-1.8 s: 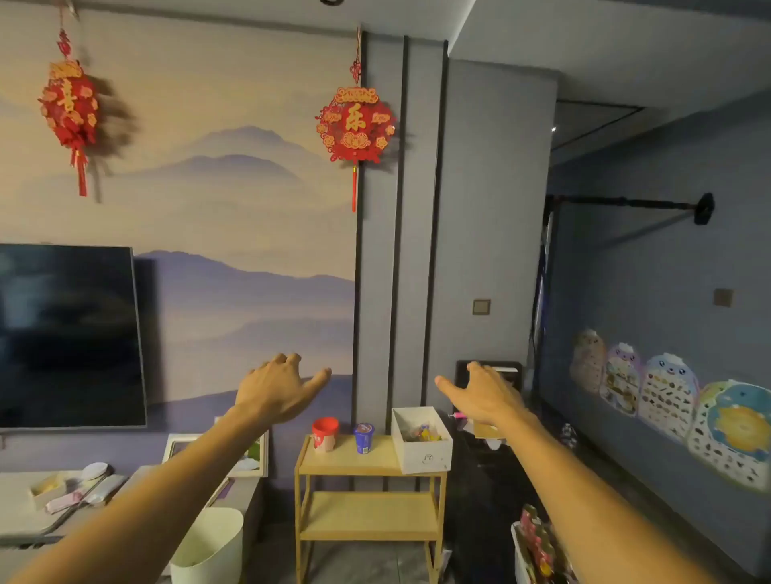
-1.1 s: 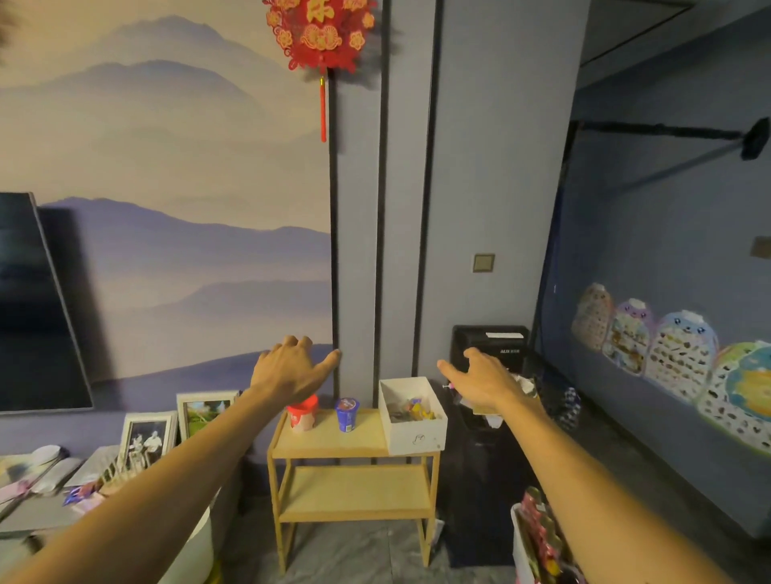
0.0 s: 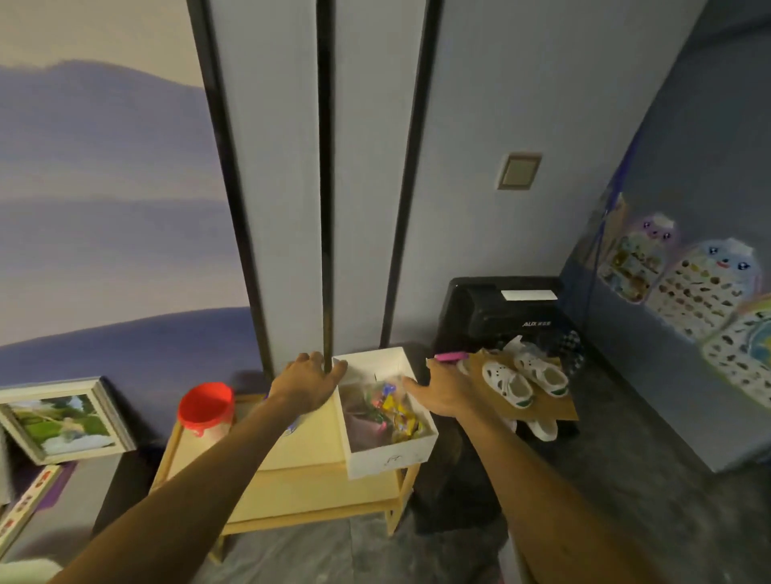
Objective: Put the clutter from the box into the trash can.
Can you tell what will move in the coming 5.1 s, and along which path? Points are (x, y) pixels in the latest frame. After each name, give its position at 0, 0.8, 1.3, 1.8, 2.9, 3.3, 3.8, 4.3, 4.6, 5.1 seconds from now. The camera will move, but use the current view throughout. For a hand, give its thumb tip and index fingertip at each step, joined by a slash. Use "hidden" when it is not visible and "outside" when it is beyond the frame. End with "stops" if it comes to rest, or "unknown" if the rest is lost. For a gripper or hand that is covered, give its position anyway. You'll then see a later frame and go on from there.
clear wrapper with orange trim: (357, 395) (357, 395) (358, 396) (366, 393) (193, 346) outside outside outside outside outside
crumpled green and blue clear wrappers: (384, 393) (384, 393) (382, 404) (387, 394) (246, 329) outside outside outside outside outside
left hand: (343, 360)/(325, 357) (365, 395)/(355, 391) (372, 411)/(343, 393) (380, 403)/(358, 392) (217, 354)/(189, 346) outside outside outside outside outside
right hand: (402, 376)/(428, 365) (373, 394)/(380, 380) (376, 411)/(383, 393) (381, 405)/(386, 385) (249, 336)/(253, 308) outside/(4, 380) outside outside outside outside

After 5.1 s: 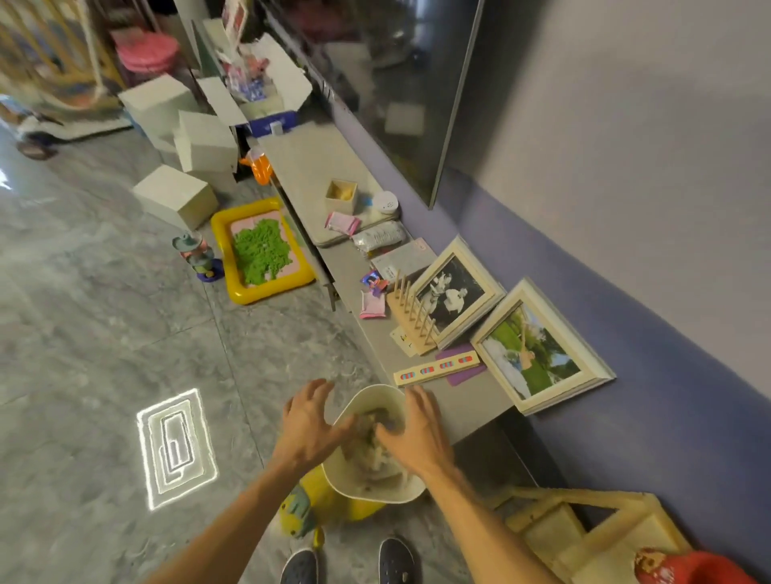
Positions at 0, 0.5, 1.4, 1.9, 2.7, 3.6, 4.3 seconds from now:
left hand: (360, 410)/(335, 382) (366, 254)/(311, 187) unknown
right hand: (372, 420)/(406, 381) (452, 272)/(545, 212) unknown

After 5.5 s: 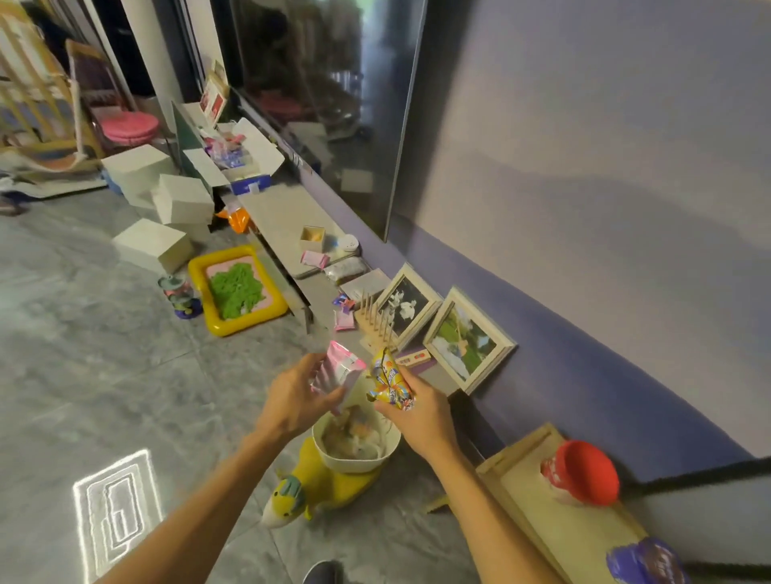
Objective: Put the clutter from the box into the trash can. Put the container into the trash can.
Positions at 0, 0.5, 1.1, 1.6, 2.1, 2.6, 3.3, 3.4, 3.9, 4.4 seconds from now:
pink snack wrapper: (336, 367) (340, 404) (341, 430) (342, 441) stops
yellow snack wrappers: (389, 380) (369, 407) (367, 426) (368, 437) stops
left hand: (355, 385)/(330, 359) (358, 394)/(338, 397) (362, 408)/(337, 400) (326, 304)/(272, 285) (333, 217)/(265, 205) (424, 266)/(374, 215) (674, 489)/(621, 396) (695, 509)/(641, 414) (660, 509)/(612, 434) (617, 521)/(582, 434)
right hand: (371, 403)/(397, 363) (357, 415)/(371, 389) (359, 416)/(371, 397) (370, 295)/(397, 270) (410, 216)/(449, 182) (491, 281)/(558, 263) (757, 578)/outside outside (707, 567)/outside (621, 545)/(685, 564)

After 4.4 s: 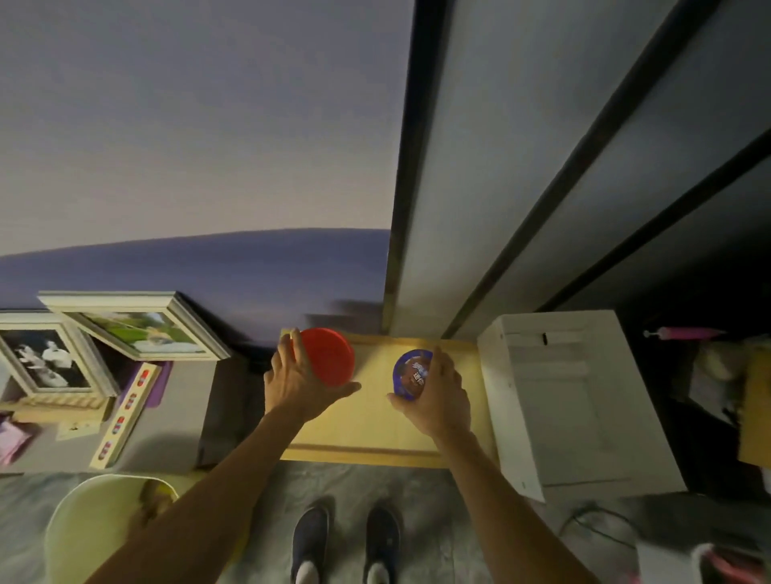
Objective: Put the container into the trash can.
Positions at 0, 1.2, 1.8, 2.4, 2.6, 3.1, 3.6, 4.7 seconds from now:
red-lidded container: (325, 356) outside outside outside outside outside hidden hidden
blue snack cup: (414, 374) (157, 349) outside (90, 526) (117, 528) (79, 542) hidden hidden
left hand: (364, 385)/(295, 328) outside outside (58, 576)/outside (90, 570)/outside outside outside unknown
right hand: (386, 393)/(436, 347) (134, 391)/(190, 268) outside (92, 557)/(99, 483) (117, 558)/(123, 490) (44, 565)/(76, 487) outside outside

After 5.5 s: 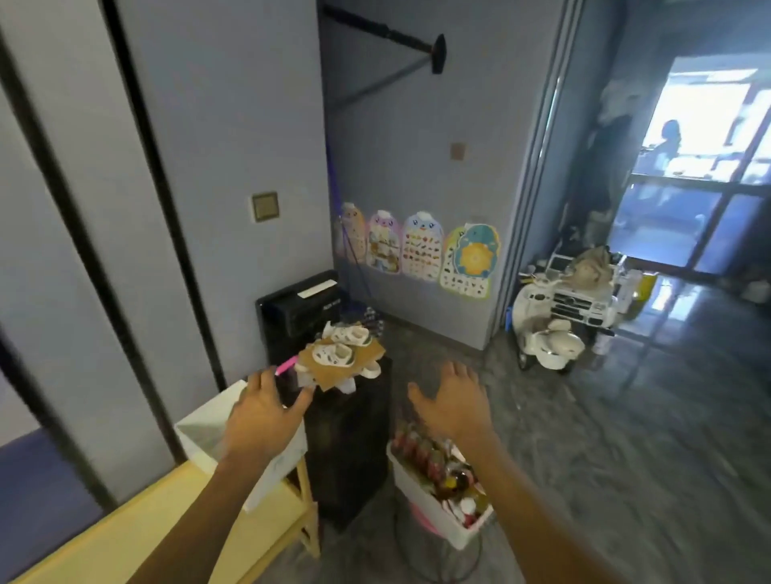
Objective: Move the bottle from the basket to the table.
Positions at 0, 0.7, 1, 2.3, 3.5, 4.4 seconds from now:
dark bottle with yellow cap: (457, 480) (457, 480) (457, 480) (460, 439) (228, 475) (100, 485)
yellow bottle with white cap: (475, 502) (475, 502) (475, 502) (487, 451) (285, 406) (157, 447)
left hand: (311, 380)/(277, 367) (434, 390)/(411, 384) (457, 415)/(437, 420) (469, 433)/(460, 434) (230, 441)/(218, 440) (88, 457)/(78, 466)
right hand: (410, 379)/(443, 359) (474, 409)/(499, 409) (469, 435)/(492, 438) (481, 449)/(486, 445) (273, 388)/(286, 390) (135, 439)/(148, 434)

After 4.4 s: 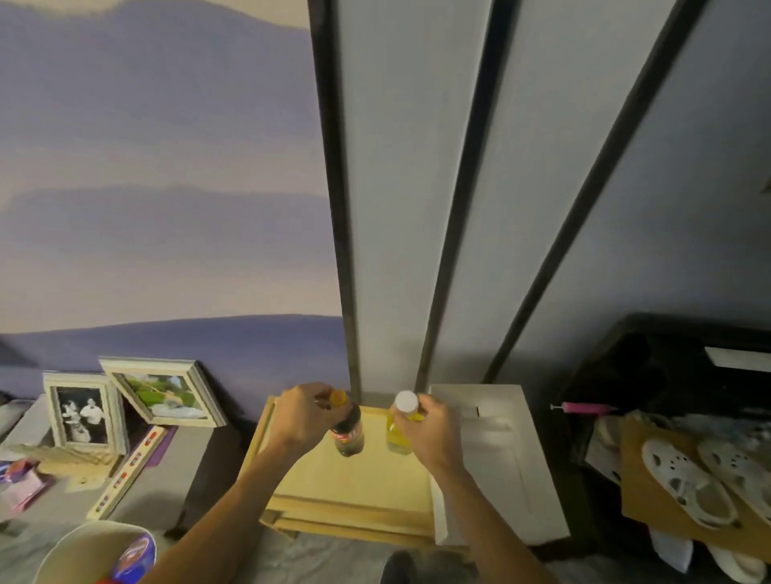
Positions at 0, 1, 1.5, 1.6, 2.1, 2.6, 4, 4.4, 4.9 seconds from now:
dark bottle with yellow cap: (346, 425) (375, 404) (374, 405) (374, 410) (374, 410) (374, 410) hidden hidden hidden
left hand: (349, 403)/(340, 402) (385, 394)/(377, 390) (385, 386)/(372, 376) (380, 375)/(362, 355) (350, 336)/(318, 302) (374, 446)/(352, 379) outside outside outside
right hand: (391, 410)/(404, 409) (394, 407)/(404, 400) (390, 400)/(410, 385) (395, 382)/(417, 368) (413, 341)/(463, 311) (483, 514)/(592, 496) outside outside outside

